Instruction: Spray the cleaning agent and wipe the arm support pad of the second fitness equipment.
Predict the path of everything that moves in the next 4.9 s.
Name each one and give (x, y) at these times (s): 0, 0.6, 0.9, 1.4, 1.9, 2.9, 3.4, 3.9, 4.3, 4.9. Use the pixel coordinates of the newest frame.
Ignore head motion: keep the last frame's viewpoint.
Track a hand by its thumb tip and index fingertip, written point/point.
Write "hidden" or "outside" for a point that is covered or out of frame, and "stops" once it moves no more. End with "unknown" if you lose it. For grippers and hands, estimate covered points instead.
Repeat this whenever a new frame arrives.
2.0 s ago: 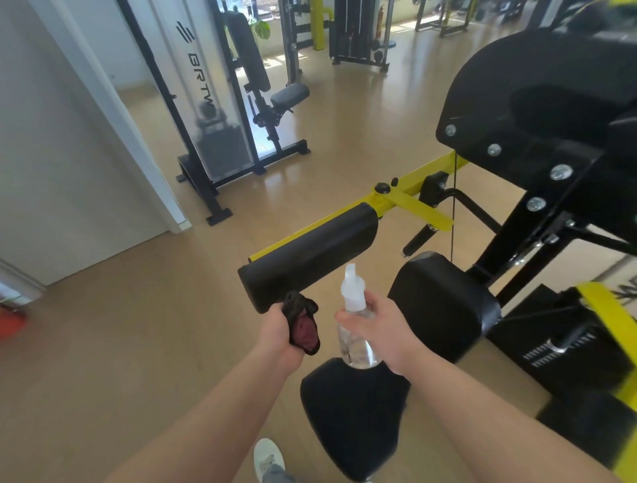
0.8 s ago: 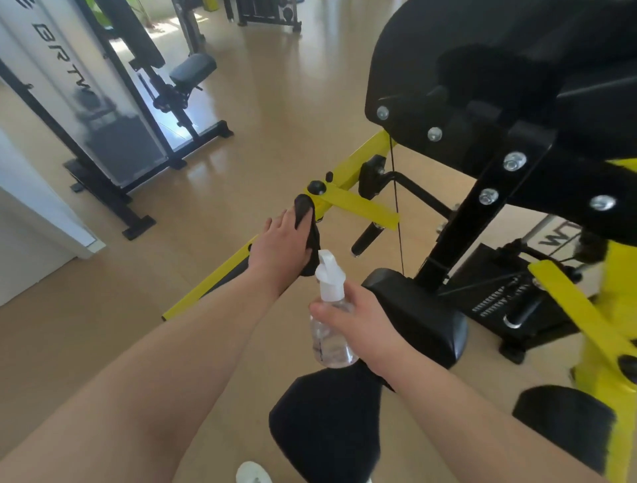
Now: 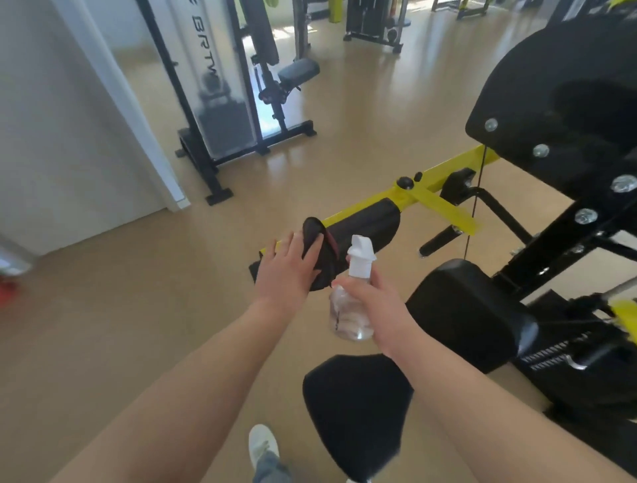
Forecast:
clear spray bottle with white nozzle: (353, 299) (324, 325) (330, 322) (325, 327) (335, 325) (346, 337) (369, 330) (390, 300) (403, 306) (405, 312)
dark cleaning cloth: (320, 253) (260, 279) (253, 287) (272, 298) (270, 278) (309, 300) (309, 307) (368, 271) (399, 229) (394, 251)
left hand: (315, 267)/(313, 234) (241, 270)/(254, 277) (254, 269)/(266, 279) (273, 297)/(285, 289) (275, 280)/(302, 278) (302, 290)/(299, 285) (291, 302)/(320, 271) (362, 265)/(392, 236) (384, 231)/(406, 207) (382, 246)/(400, 224)
right hand: (333, 278)/(340, 261) (311, 308)/(307, 290) (315, 306)/(318, 288) (314, 312)/(311, 296) (323, 309)/(321, 292) (332, 318)/(342, 299) (356, 308)/(364, 292) (381, 279)/(390, 267) (397, 282)/(395, 280) (394, 289)/(401, 289)

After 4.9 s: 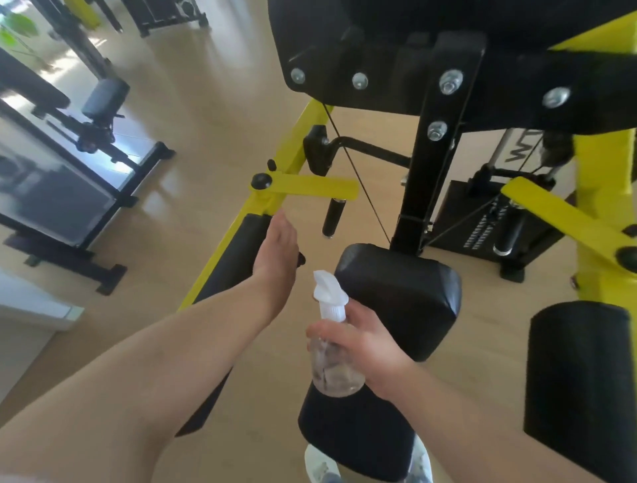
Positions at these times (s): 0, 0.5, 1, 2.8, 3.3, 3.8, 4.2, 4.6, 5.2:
clear spray bottle with white nozzle: (334, 347) (329, 384) (324, 401) (304, 318) (297, 344) (283, 437) (283, 448) (307, 432) (312, 374)
dark cleaning cloth: (300, 259) (269, 310) (257, 398) hidden hidden (228, 397) (216, 393) (145, 332) (225, 262)
left hand: (285, 262)/(288, 227) (249, 368)/(261, 329) (262, 420)/(259, 392) unknown
right hand: (309, 328)/(316, 322) (298, 366)/(303, 354) (293, 382)/(294, 352) (277, 305)/(280, 294) (269, 332)/(267, 317) (246, 429)/(241, 400) (247, 439)/(241, 415) (268, 422)/(270, 383) (279, 363)/(288, 346)

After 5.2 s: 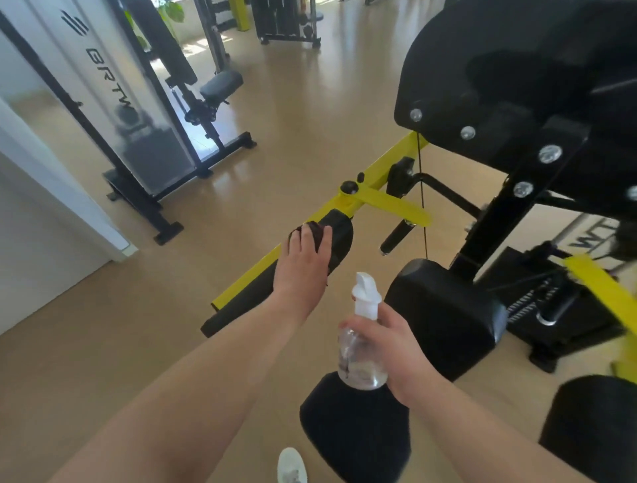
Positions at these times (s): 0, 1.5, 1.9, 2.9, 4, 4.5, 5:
clear spray bottle with white nozzle: (362, 342) (404, 360) outside outside outside outside outside
dark cleaning cloth: (311, 236) (371, 319) (437, 385) (488, 440) (628, 384) (629, 478) outside
left hand: (325, 263)/(324, 224) (374, 309)/(381, 303) (440, 364)/(450, 367) (489, 416)/(483, 417) outside/(630, 373) outside outside
right hand: (341, 322)/(348, 315) (392, 333)/(400, 329) (462, 443)/(476, 477) outside outside outside outside

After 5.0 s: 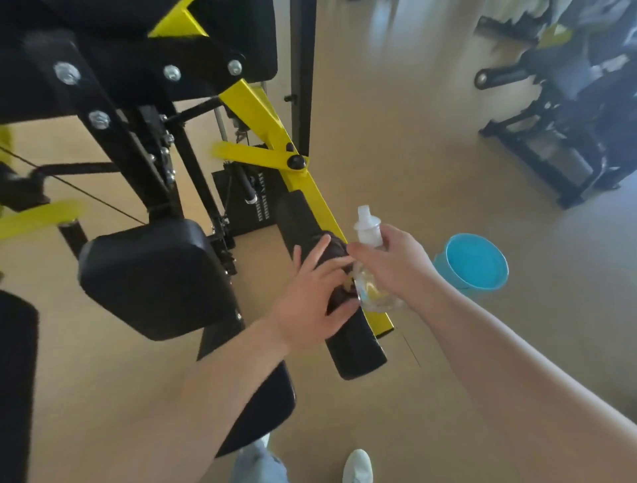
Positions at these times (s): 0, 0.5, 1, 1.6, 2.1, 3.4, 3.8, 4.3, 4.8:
clear spray bottle with white nozzle: (374, 269) (394, 302) (341, 256) (328, 267) (326, 261) (363, 307) (392, 337) (357, 296) (341, 269)
dark cleaning cloth: (330, 264) (327, 261) (285, 189) (276, 222) (301, 287) (323, 325) (298, 317) (291, 290) (273, 222)
left hand: (354, 298)/(343, 297) (357, 282)/(346, 284) (278, 183)/(282, 181) (273, 213)/(273, 211) (301, 285)/(325, 287) (330, 328)/(341, 332) (276, 296)/(302, 301) (306, 282)/(293, 272) (282, 217)/(270, 206)
right hand: (350, 242)/(362, 246) (363, 278)/(376, 284) (314, 235)/(328, 238) (293, 250)/(306, 241) (290, 247)/(302, 237) (341, 291)/(339, 283) (359, 334)/(365, 326) (329, 281)/(331, 274) (314, 253)/(321, 252)

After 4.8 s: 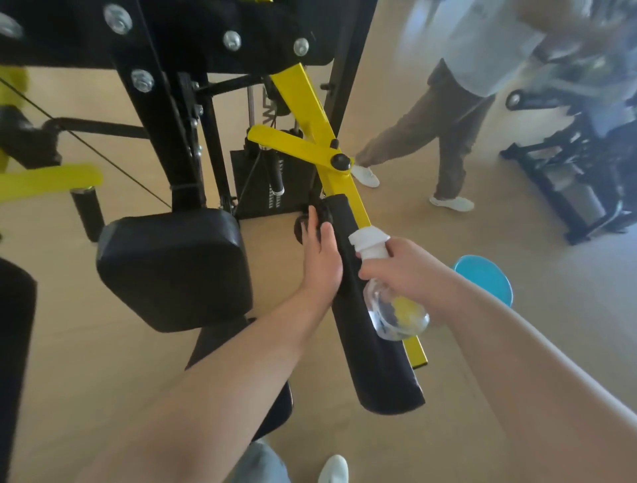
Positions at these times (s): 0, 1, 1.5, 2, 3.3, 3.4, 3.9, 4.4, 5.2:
clear spray bottle with white nozzle: (388, 293) (396, 303) (410, 340) (390, 320) (411, 345) (419, 342) (402, 391) (150, 290) (165, 183)
dark cleaning cloth: (311, 223) (325, 237) (337, 345) (305, 205) (331, 305) (343, 303) (266, 385) (44, 336) (65, 228)
left hand: (323, 221)/(309, 205) (343, 245)/(327, 218) (366, 349)/(343, 318) (312, 198)/(310, 202) (340, 304)/(356, 303) (331, 284)/(346, 284) (222, 357)/(245, 343) (26, 317)/(23, 323) (30, 214)/(34, 226)
right hand: (360, 270)/(368, 269) (367, 279)/(363, 271) (381, 318)/(376, 309) (362, 293)/(361, 288) (387, 322)/(381, 307) (395, 322)/(389, 305) (371, 383)/(352, 339) (53, 275)/(69, 214) (115, 188)/(109, 177)

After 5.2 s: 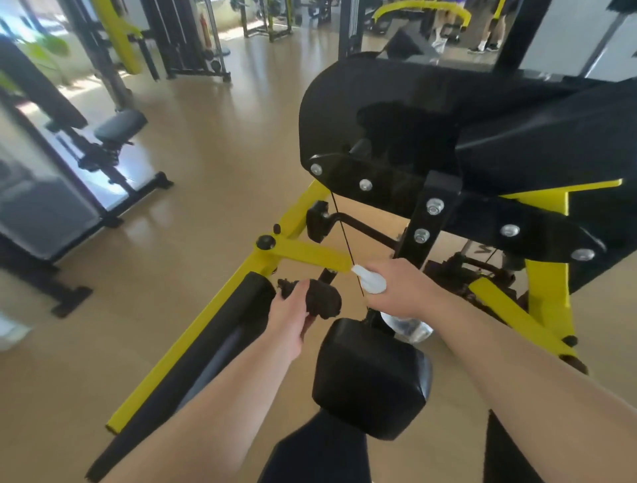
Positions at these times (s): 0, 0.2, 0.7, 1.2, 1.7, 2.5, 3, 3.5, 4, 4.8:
clear spray bottle with white nozzle: (396, 311) (367, 311) (336, 313) (357, 292) (358, 291) (358, 288) (356, 287) (357, 291) (363, 287) (469, 378)
dark cleaning cloth: (317, 298) (308, 314) (297, 299) (322, 275) (326, 278) (328, 279) (326, 276) (327, 271) (325, 315) (421, 299)
left hand: (309, 283)/(303, 286) (304, 296)/(307, 304) (290, 290)/(278, 304) (328, 285)/(325, 258) (338, 277)/(329, 275) (332, 281)/(328, 278) (332, 275)/(329, 278) (338, 266)/(334, 269) (336, 304)/(333, 311) (445, 298)/(430, 297)
right hand: (364, 297)/(364, 288) (347, 310)/(343, 293) (329, 313)/(331, 298) (332, 276)/(341, 271) (333, 278)/(342, 271) (334, 277)/(339, 265) (335, 278)/(339, 268) (337, 279)/(340, 273) (347, 273)/(344, 255) (462, 340)/(469, 344)

